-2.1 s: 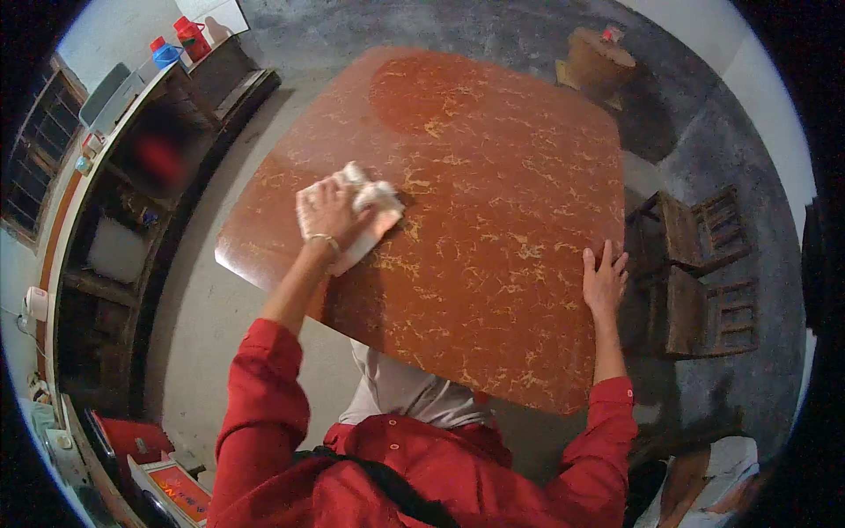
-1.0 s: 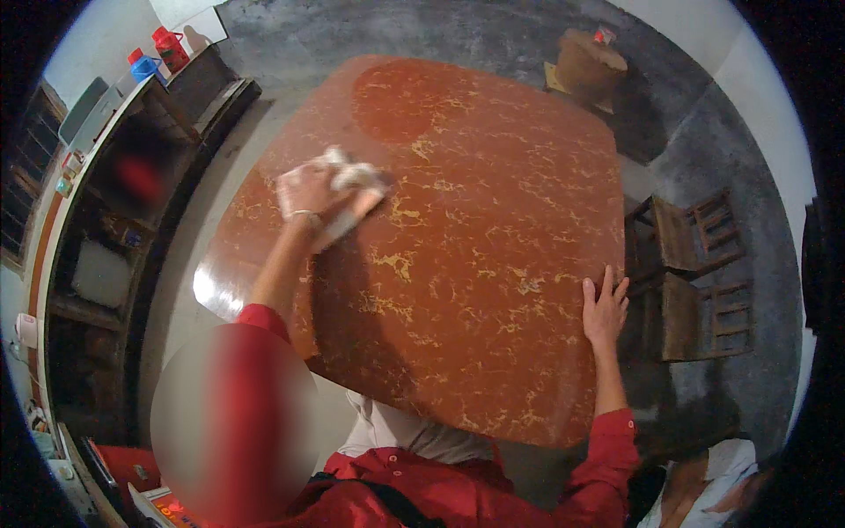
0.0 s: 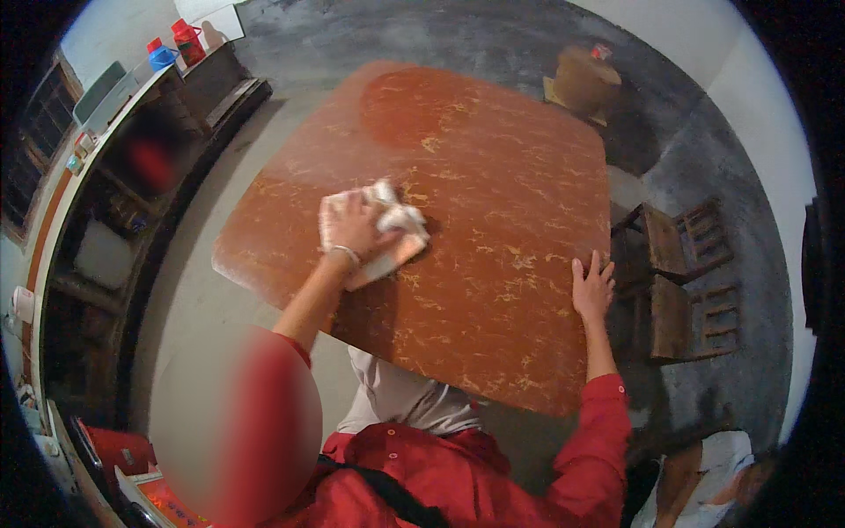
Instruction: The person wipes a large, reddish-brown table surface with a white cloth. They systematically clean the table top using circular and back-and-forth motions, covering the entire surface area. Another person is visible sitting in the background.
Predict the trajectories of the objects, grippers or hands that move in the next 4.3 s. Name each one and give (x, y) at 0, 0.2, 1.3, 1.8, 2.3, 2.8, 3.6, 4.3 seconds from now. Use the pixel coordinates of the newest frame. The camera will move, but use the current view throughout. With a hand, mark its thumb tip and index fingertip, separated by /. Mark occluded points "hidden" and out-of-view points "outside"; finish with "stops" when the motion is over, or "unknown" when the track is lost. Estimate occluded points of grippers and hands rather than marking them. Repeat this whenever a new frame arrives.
white and orange cloth: (375, 232) (432, 293) (384, 316) (429, 254) (444, 304) (440, 252) (438, 200) (520, 226)
left hand: (396, 235)/(381, 204) (453, 313)/(449, 266) (402, 341)/(400, 302) (453, 257)/(442, 224) (388, 256)/(382, 228) (331, 248)/(313, 222) (326, 251)/(313, 229) (329, 252)/(319, 228)
right hand: (576, 262)/(598, 252) (577, 261)/(599, 251) (577, 261)/(598, 252) (574, 262)/(596, 252) (475, 287)/(484, 244) (408, 264)/(412, 230) (413, 217)/(405, 196) (504, 240)/(493, 219)

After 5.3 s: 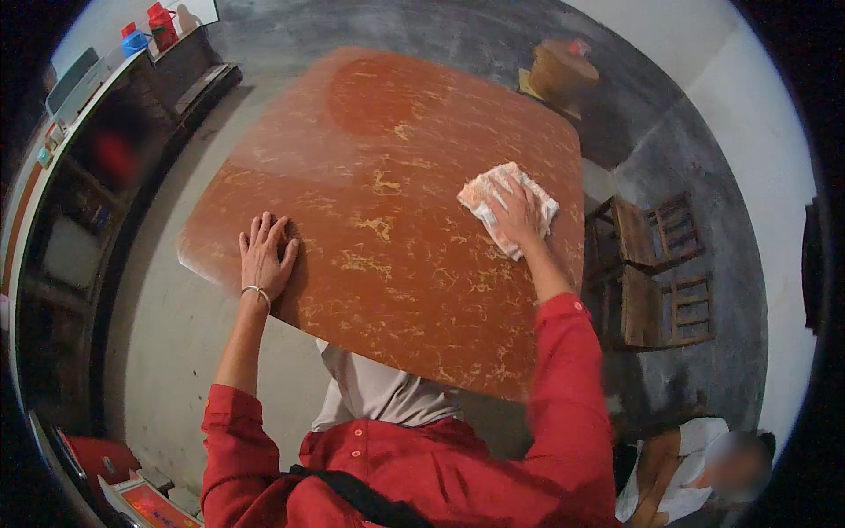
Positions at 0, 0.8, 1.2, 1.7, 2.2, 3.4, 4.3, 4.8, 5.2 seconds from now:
white and orange cloth: (508, 209) (537, 248) (457, 274) (547, 283) (494, 325) (537, 335) (531, 326) (425, 322) (535, 364)
right hand: (485, 210)/(485, 190) (517, 255)/(513, 236) (426, 286)/(424, 254) (527, 284)/(531, 259) (471, 336)/(471, 306) (519, 342)/(526, 312) (509, 335)/(515, 303) (391, 330)/(393, 297) (515, 371)/(525, 344)

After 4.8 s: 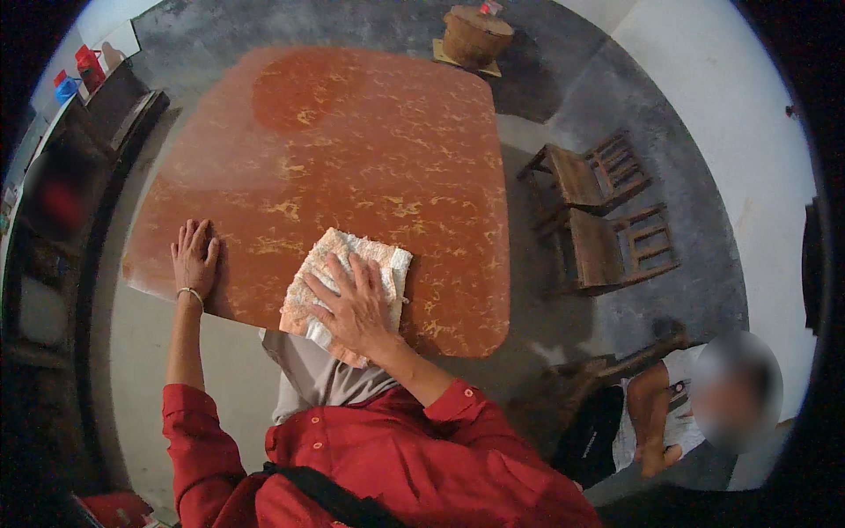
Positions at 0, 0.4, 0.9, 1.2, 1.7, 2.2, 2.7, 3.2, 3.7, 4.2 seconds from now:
white and orange cloth: (346, 293) (473, 316) (319, 292) (404, 315) (412, 222) (471, 252) (350, 206) (423, 179) (310, 267) (343, 173)
right hand: (315, 307)/(309, 275) (453, 326)/(457, 297) (293, 309)/(283, 278) (384, 335)/(376, 306) (386, 228)/(388, 197) (453, 254)/(459, 222) (327, 224)/(320, 191) (398, 182)/(404, 154) (294, 299)/(271, 266) (315, 183)/(320, 152)

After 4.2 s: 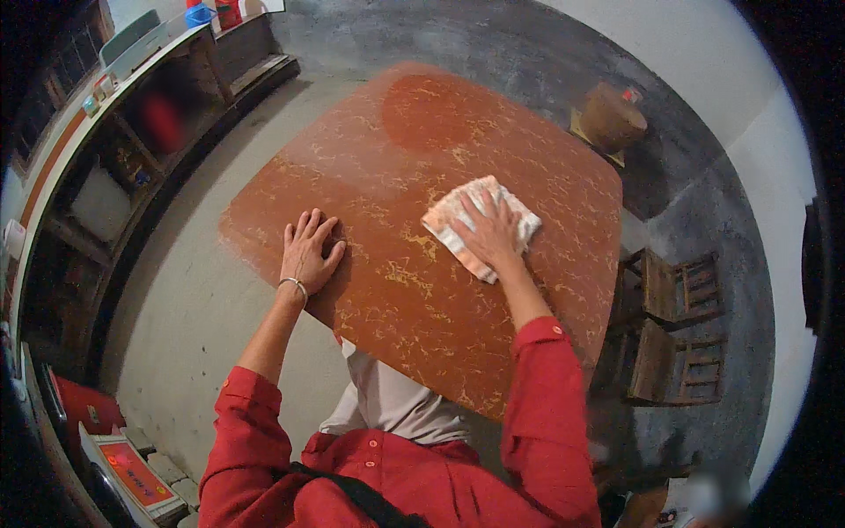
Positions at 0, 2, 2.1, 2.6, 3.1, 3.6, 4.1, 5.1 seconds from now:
white and orange cloth: (482, 226) (465, 267) (452, 312) (558, 268) (525, 392) (576, 317) (571, 347) (544, 402)
right hand: (453, 225)/(465, 196) (451, 277)/(451, 245) (428, 329)/(424, 294) (539, 259)/(548, 236) (496, 409)/(502, 377) (563, 312)/(573, 290) (558, 345)/(571, 319) (522, 404)/(540, 377)

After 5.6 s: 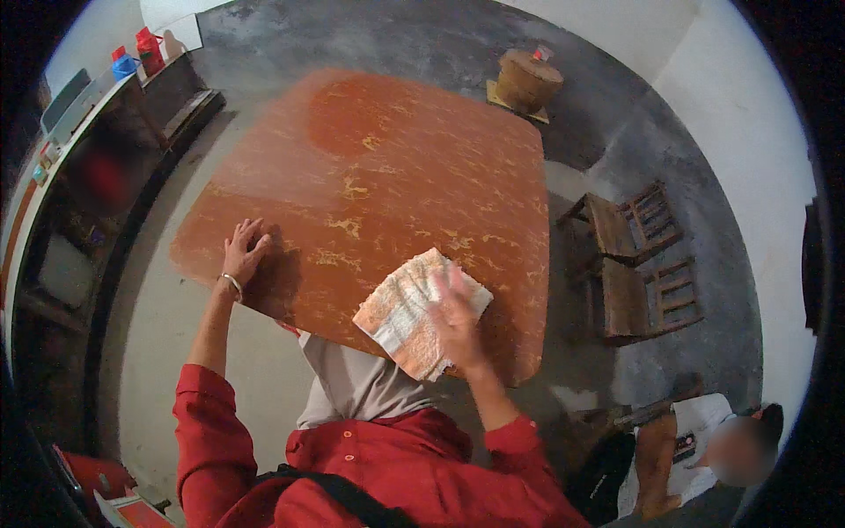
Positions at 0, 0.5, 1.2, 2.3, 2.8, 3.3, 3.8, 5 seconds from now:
white and orange cloth: (421, 313) (441, 318) (310, 280) (226, 257) (209, 234) (313, 228) (240, 202) (373, 291)
left hand: (266, 242)/(257, 221) (456, 352)/(474, 322) (331, 281)/(326, 256) (244, 251)/(233, 235) (227, 223)/(216, 210) (339, 239)/(341, 214) (259, 195)/(246, 181) (400, 311)/(406, 280)
right hand: (429, 306)/(433, 275) (533, 275)/(545, 265) (528, 280)/(546, 267) (538, 281)/(553, 267) (540, 288)/(555, 272) (537, 285)/(555, 270) (536, 291)/(553, 276) (532, 283)/(549, 270)

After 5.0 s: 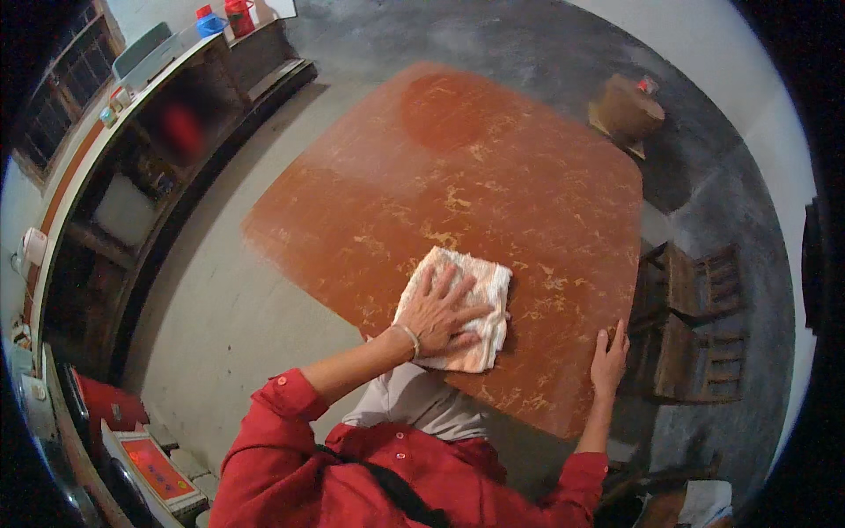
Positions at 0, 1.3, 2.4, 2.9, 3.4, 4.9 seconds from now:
white and orange cloth: (453, 309) (336, 279) (435, 263) (406, 240) (405, 237) (571, 255)
left hand: (476, 335)/(489, 305) (350, 294)/(353, 263) (445, 274)/(455, 243) (412, 247)/(425, 220) (414, 245)/(424, 219) (391, 286)/(389, 256)
right hand: (604, 330)/(622, 319) (604, 332)/(623, 321) (595, 347)/(604, 334) outside outside (551, 272)/(546, 250)

